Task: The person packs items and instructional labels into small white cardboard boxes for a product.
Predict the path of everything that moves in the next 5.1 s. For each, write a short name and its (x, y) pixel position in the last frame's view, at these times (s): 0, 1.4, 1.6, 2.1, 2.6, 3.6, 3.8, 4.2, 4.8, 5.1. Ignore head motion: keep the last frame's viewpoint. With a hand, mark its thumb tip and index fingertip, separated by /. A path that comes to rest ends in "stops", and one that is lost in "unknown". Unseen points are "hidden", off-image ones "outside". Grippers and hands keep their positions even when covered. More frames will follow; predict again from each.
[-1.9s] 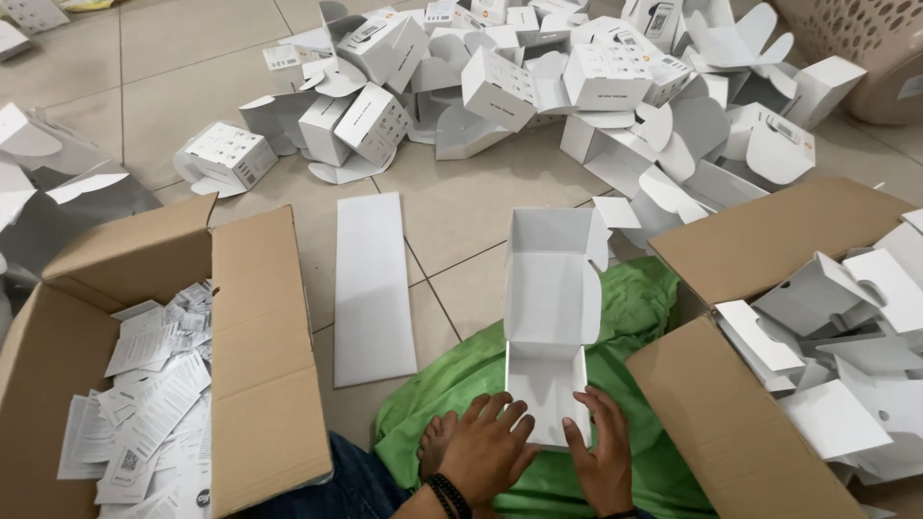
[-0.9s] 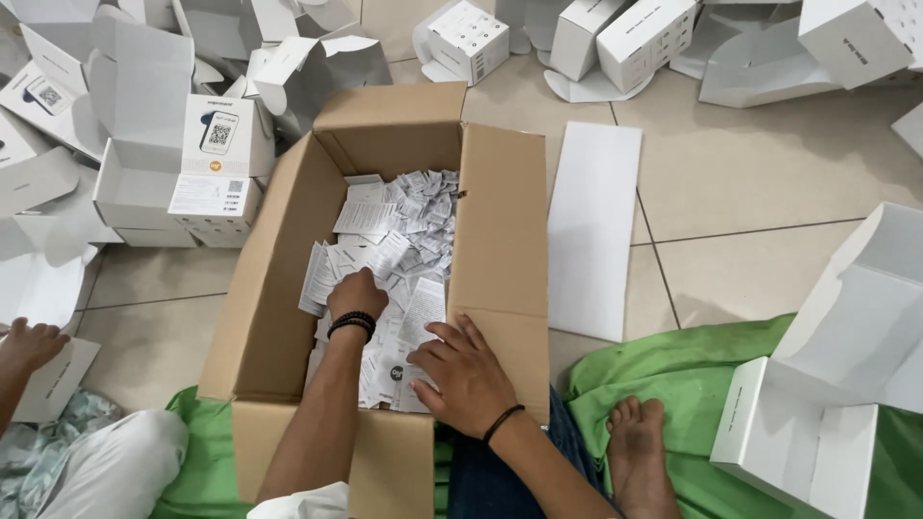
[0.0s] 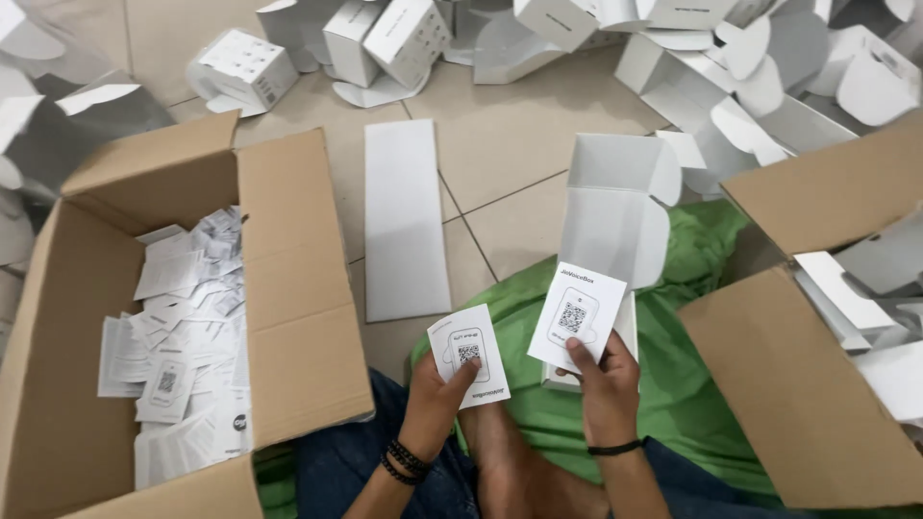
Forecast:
QR code card: (575, 317) (523, 344) (523, 344) (523, 344) (523, 344) hidden hidden hidden hidden hidden
QR code card: (469, 358) (204, 322) stops
white leaflet with round logo: (231, 421) hidden (210, 332) (183, 313) (186, 310) (520, 320) (583, 322) (583, 322) hidden hidden
folded white cardboard insert with slot: (839, 296) (839, 296) (839, 296) (839, 296) (839, 296) (839, 296) (839, 296) (858, 280) (657, 336) (601, 323)
left hand: (477, 361)/(480, 350) (247, 384)/(240, 380) (198, 343)/(200, 339) (175, 328)/(160, 311) (178, 325)/(170, 337) (639, 324)/(643, 284) (766, 313)/(788, 283) (826, 286)/(871, 280) (662, 379)/(683, 367) (592, 378)/(619, 355)
right hand: (568, 343)/(572, 327) (239, 349)/(232, 330) (253, 295)/(247, 291) (291, 299)/(295, 295) (265, 306)/(271, 297) (702, 349)/(721, 327) (824, 345)/(850, 327) (900, 360)/outside (689, 361)/(689, 335) (631, 327)/(638, 302)

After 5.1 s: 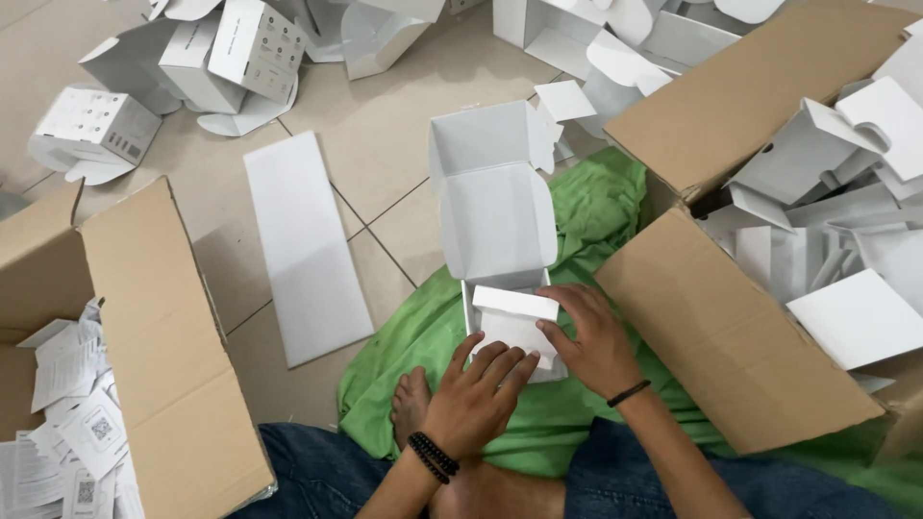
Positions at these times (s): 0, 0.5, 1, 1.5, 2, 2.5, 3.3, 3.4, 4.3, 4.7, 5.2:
folded white cardboard insert with slot: (512, 324) (508, 324) (496, 311) (500, 325) (500, 325) (500, 325) hidden hidden hidden hidden hidden
folded white cardboard insert with notches: (854, 320) (854, 320) (854, 320) (867, 317) (879, 253) (711, 342) (523, 320) (521, 317) (519, 311) (521, 311) (535, 306)
left hand: (514, 387)/(534, 357) (504, 362)/(502, 334) (529, 343)/(530, 320) (788, 309)/(780, 286) (785, 249)/(778, 256) (579, 308)/(587, 298) (511, 367)/(466, 298) (512, 365)/(471, 297) (511, 355)/(474, 303) (508, 347)/(482, 298) (540, 315)/(530, 287)
right hand: (543, 320)/(546, 292) (532, 302)/(531, 286) (620, 354)/(625, 337) (812, 346)/(835, 337) (835, 361)/outside (702, 361)/(746, 325) (572, 321)/(575, 279) (574, 324)/(576, 281) (572, 330)/(569, 308) (567, 334)/(568, 322) (562, 341)/(563, 325)

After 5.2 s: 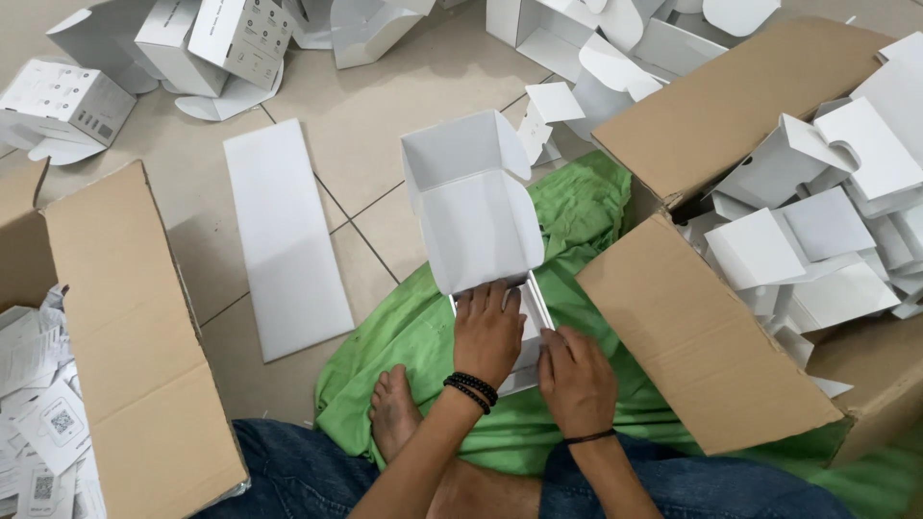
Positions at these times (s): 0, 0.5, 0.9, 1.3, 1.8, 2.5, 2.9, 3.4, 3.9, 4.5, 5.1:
white product box with hinged lid: (487, 281) (492, 280) (488, 284) (492, 302) (494, 335) (490, 335) (496, 335) (502, 348) (499, 349) (409, 364) hidden
folded white cardboard insert with notches: (522, 320) (511, 319) (480, 351) (480, 351) (480, 351) hidden hidden hidden hidden hidden hidden
left hand: (526, 322)/(517, 293) (498, 335)/(499, 312) (453, 240)/(407, 205) (465, 269)/(445, 223) (470, 324)/(446, 277) (464, 330)/(440, 287) (463, 321)/(449, 278) (429, 375)/(458, 312) (434, 384)/(473, 334) (374, 356)/(350, 291) outside
right hand: (547, 350)/(549, 334) (545, 359)/(547, 335) (540, 354)/(542, 338) (553, 346)/(546, 330) (538, 343)/(543, 315) (543, 339)/(545, 317) (538, 336)/(546, 313) (594, 344)/(576, 319) (532, 356)/(544, 313) (520, 370)/(509, 311) (551, 357)/(536, 348)

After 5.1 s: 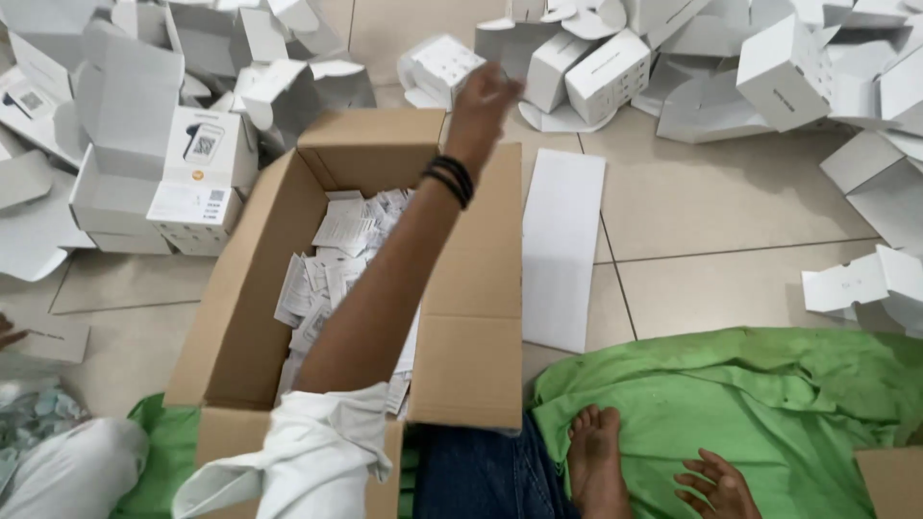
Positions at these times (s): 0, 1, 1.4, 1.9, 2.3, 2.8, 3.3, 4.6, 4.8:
folded white cardboard insert with notches: (862, 285) (862, 285) (862, 285) (858, 263) outside outside stops
white product box with hinged lid: (880, 180) (880, 180) (880, 180) (880, 180) (880, 180) (880, 180) outside (899, 252) (891, 270)
left hand: (525, 83)/(501, 68) (629, 370)/(625, 341) (705, 370)/(704, 339) (810, 346)/(814, 319) (794, 358)/(795, 335) (787, 372)/(788, 341) (808, 338)/(813, 318) (768, 375)/(769, 346) (712, 325)/(715, 323)
right hand: (731, 477)/(708, 457) (691, 469)/(679, 452) (809, 390)/(817, 372) (854, 264)/outside outside outside outside outside outside

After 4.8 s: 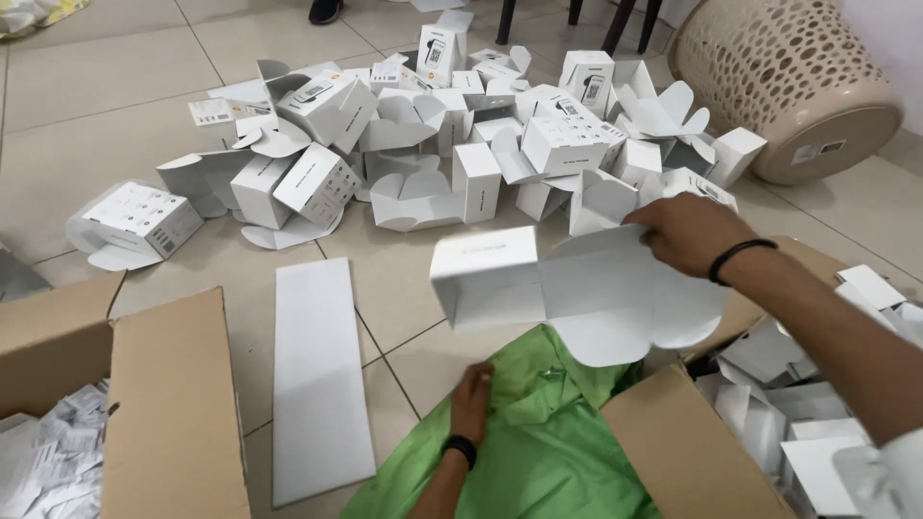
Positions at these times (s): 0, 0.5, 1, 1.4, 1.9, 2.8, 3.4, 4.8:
QR code card: outside outside outside outside outside (25, 510) (523, 471) (517, 463)
white product box with hinged lid: (555, 285) (576, 415) (549, 422) (518, 425) (527, 425) stops
left hand: (478, 381)/(482, 375) (487, 475)/(472, 434) (520, 509)/(495, 459) (484, 513)/(462, 467) outside outside (280, 503)/(286, 487) outside
right hand: (655, 243)/(626, 226) (509, 324)/(494, 318) outside/(546, 510) outside outside outside (519, 454)/(546, 409) outside

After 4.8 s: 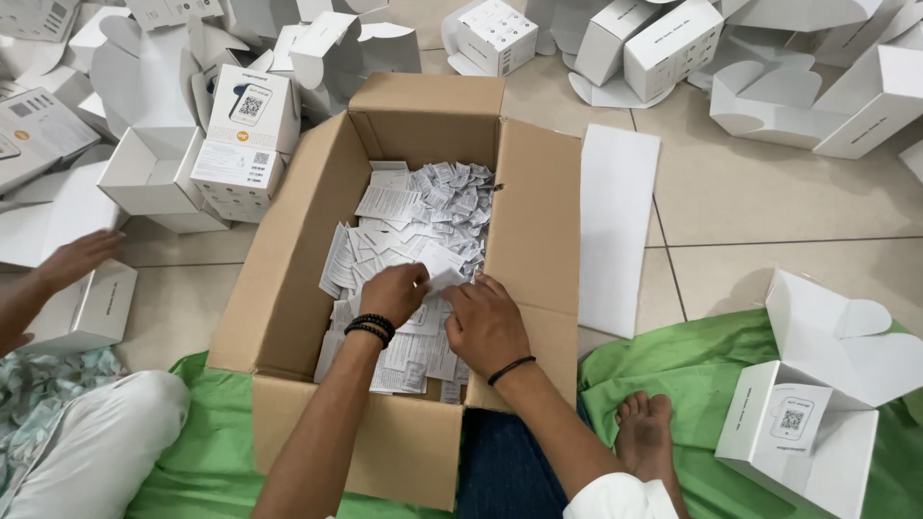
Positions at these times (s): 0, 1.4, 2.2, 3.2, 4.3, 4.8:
white leaflet with round logo: hidden (404, 269) (408, 239) (481, 231) (752, 427) (869, 451)
left hand: (426, 284)/(420, 280) (390, 281)/(384, 260) (386, 245)/(383, 243) (459, 245)/(448, 240) (730, 404)/(735, 385) outside
right hand: (455, 313)/(448, 297) (457, 308)/(452, 289) (461, 238)/(463, 233) (537, 252)/(540, 246) (881, 492)/(897, 475) outside

